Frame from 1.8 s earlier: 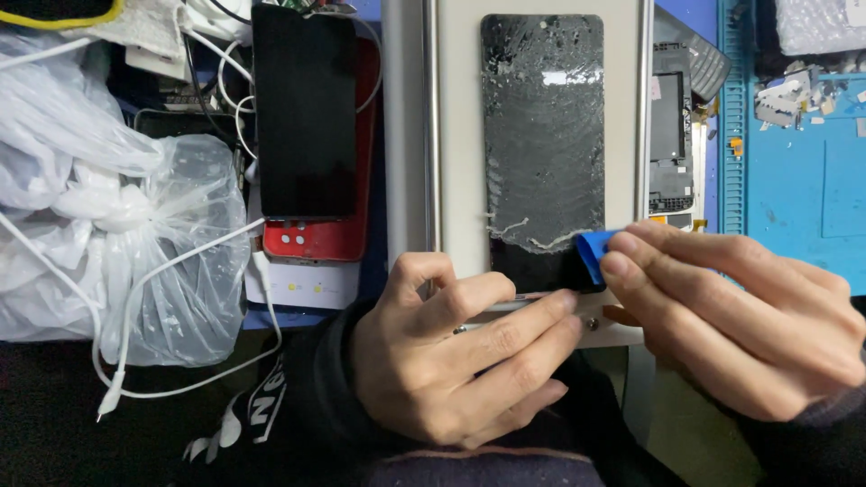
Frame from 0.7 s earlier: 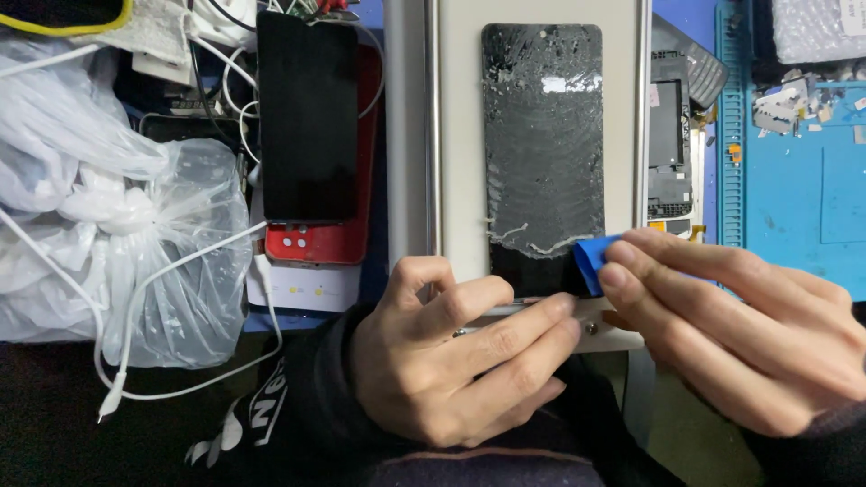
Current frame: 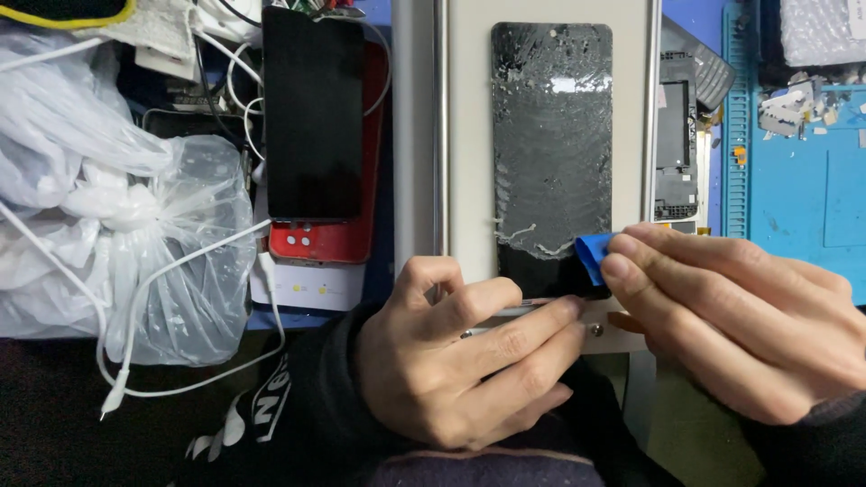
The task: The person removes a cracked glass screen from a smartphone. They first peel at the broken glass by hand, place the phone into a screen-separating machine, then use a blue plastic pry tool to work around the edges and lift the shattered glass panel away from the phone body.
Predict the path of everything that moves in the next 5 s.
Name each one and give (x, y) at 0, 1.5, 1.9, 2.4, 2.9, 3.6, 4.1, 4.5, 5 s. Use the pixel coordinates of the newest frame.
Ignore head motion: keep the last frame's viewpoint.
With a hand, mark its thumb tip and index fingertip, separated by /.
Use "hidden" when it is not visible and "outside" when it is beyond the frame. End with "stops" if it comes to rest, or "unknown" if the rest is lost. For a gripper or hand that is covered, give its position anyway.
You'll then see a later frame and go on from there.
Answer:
blue plastic pry tool: (595, 254) (552, 267) (540, 260) (555, 265) (536, 262) (571, 266) (627, 297) (605, 284) hidden
left hand: (554, 379)/(573, 329) (547, 390)/(562, 359) (550, 386)/(566, 352) (549, 386)/(561, 358) (550, 381)/(558, 355) (545, 366)/(570, 329) (545, 347)/(558, 301) (550, 332)/(571, 294) (543, 330)/(562, 300)
right hand: (634, 297)/(613, 253) (602, 310)/(572, 264) (584, 307)/(559, 264) (589, 299)/(568, 259) (573, 301)/(545, 259) (612, 290)/(592, 247) (652, 321)/(661, 238) (644, 318)/(644, 255) (621, 314)/(626, 240)

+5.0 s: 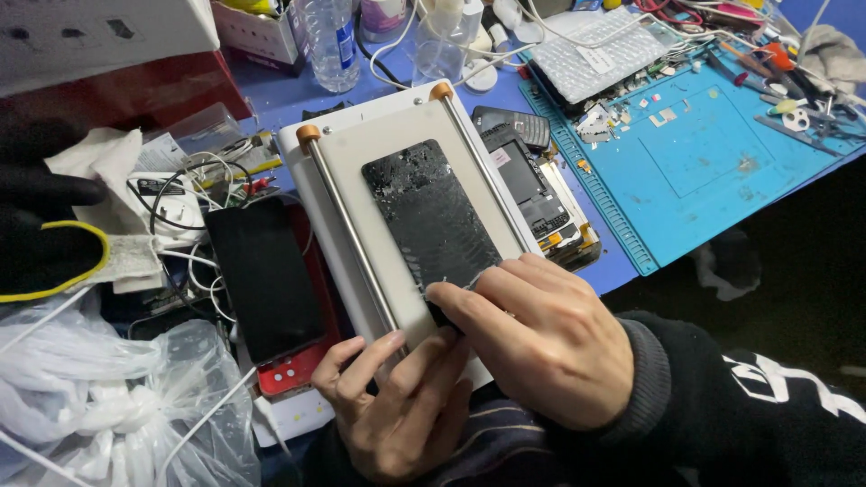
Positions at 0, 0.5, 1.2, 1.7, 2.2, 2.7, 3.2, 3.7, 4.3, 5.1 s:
blue plastic pry tool: hidden hidden (415, 303) (435, 314) (413, 297) (417, 299) (419, 313) (420, 305) (413, 303) (388, 294)
left hand: (458, 373)/(454, 345) (451, 375)/(447, 342) (441, 378)/(437, 352) (429, 384)/(436, 357) (429, 385)/(433, 358) (433, 378)/(435, 356) stops
right hand: (478, 334)/(438, 289) (466, 327)/(419, 283) (440, 315)/(411, 287) (447, 311)/(422, 285) (430, 299)/(408, 277) (431, 306)/(409, 282) (427, 308)/(407, 284) (432, 304)/(412, 278) (424, 301)/(404, 280) (403, 297)/(380, 280)

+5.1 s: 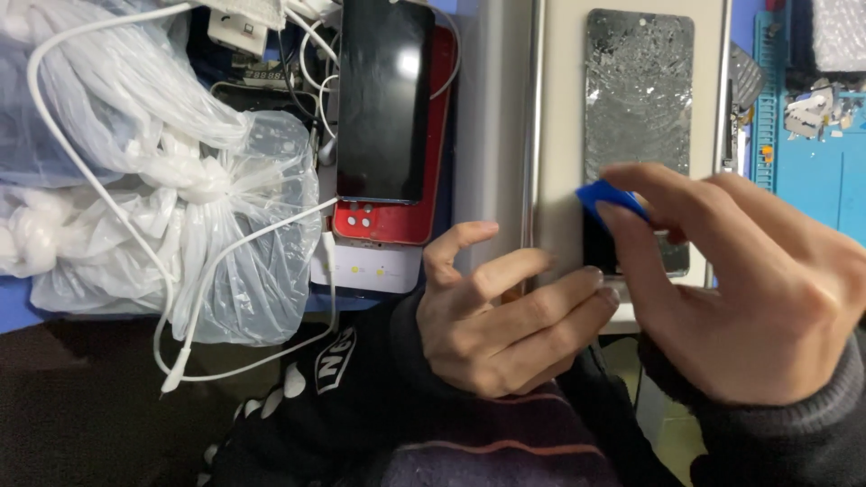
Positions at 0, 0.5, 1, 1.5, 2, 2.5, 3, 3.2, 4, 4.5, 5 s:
blue plastic pry tool: (609, 200) (667, 222) (624, 214) (624, 220) (624, 234) (630, 216) (634, 238) (626, 219) (627, 226) (604, 208) (601, 216)
left hand: (585, 324)/(609, 301) (582, 315)/(615, 295) (590, 331)/(613, 292) (593, 321)/(598, 286) (592, 325)/(598, 288) (602, 326)/(597, 284) (604, 329)/(596, 294) (603, 327)/(595, 294) (607, 341)/(587, 306) (609, 338)/(588, 300) (617, 334)/(607, 281)
right hand: (623, 214)/(618, 177) (665, 249)/(676, 199) (638, 224)/(634, 192) (644, 240)/(639, 199) (634, 239)/(636, 206) (647, 232)/(648, 197) (638, 241)/(641, 204) (636, 229)/(636, 197) (633, 239)/(637, 193) (636, 231)/(645, 233) (632, 234)/(638, 235)

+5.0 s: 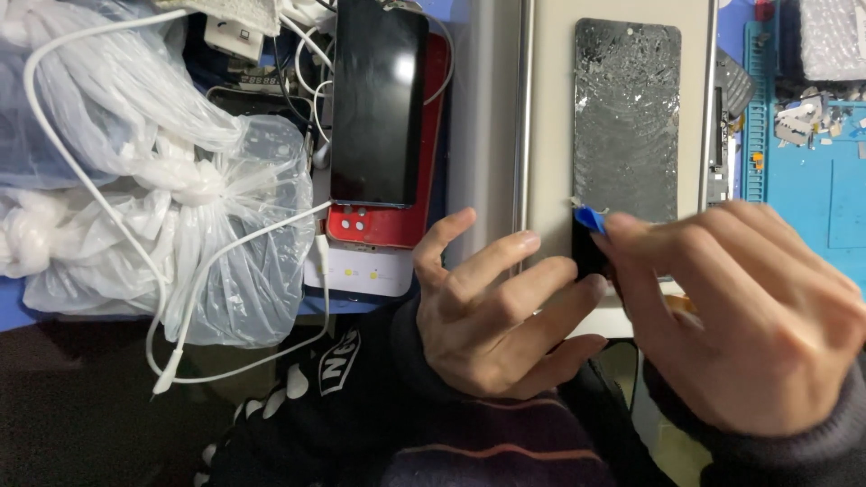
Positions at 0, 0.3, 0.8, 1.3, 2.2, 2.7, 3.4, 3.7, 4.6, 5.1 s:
blue plastic pry tool: (590, 219) (597, 244) (585, 215) (582, 204) (615, 259) (611, 247) (620, 258) (623, 256) (613, 253) (613, 247)
right hand: (621, 236)/(626, 237) (631, 248)/(637, 248) (613, 234)/(623, 235) (610, 225)/(621, 227) (648, 281)/(644, 256) (653, 263)/(647, 249) (662, 279)/(650, 252) (668, 276)/(653, 248) (666, 280)/(648, 251) (663, 264)/(650, 248)

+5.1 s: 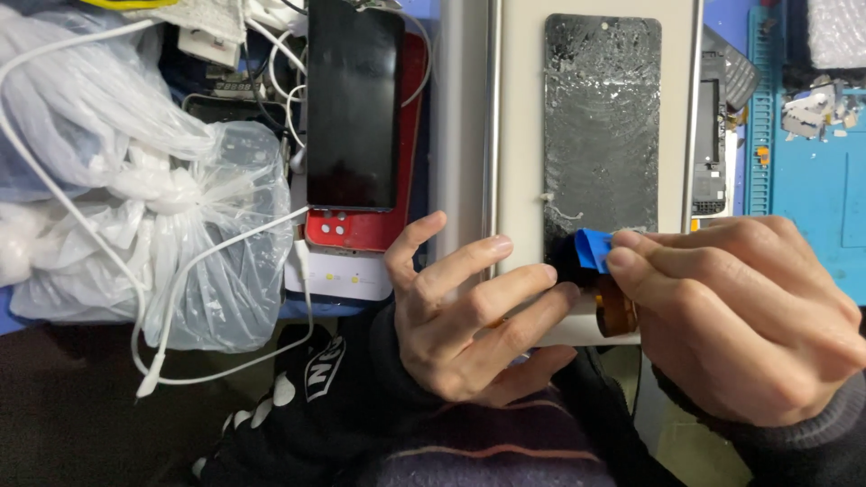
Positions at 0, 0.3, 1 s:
blue plastic pry tool: (593, 249) (588, 250) (619, 278)
right hand: (645, 268)/(628, 253) (643, 266)/(628, 253) (661, 300)/(642, 270)

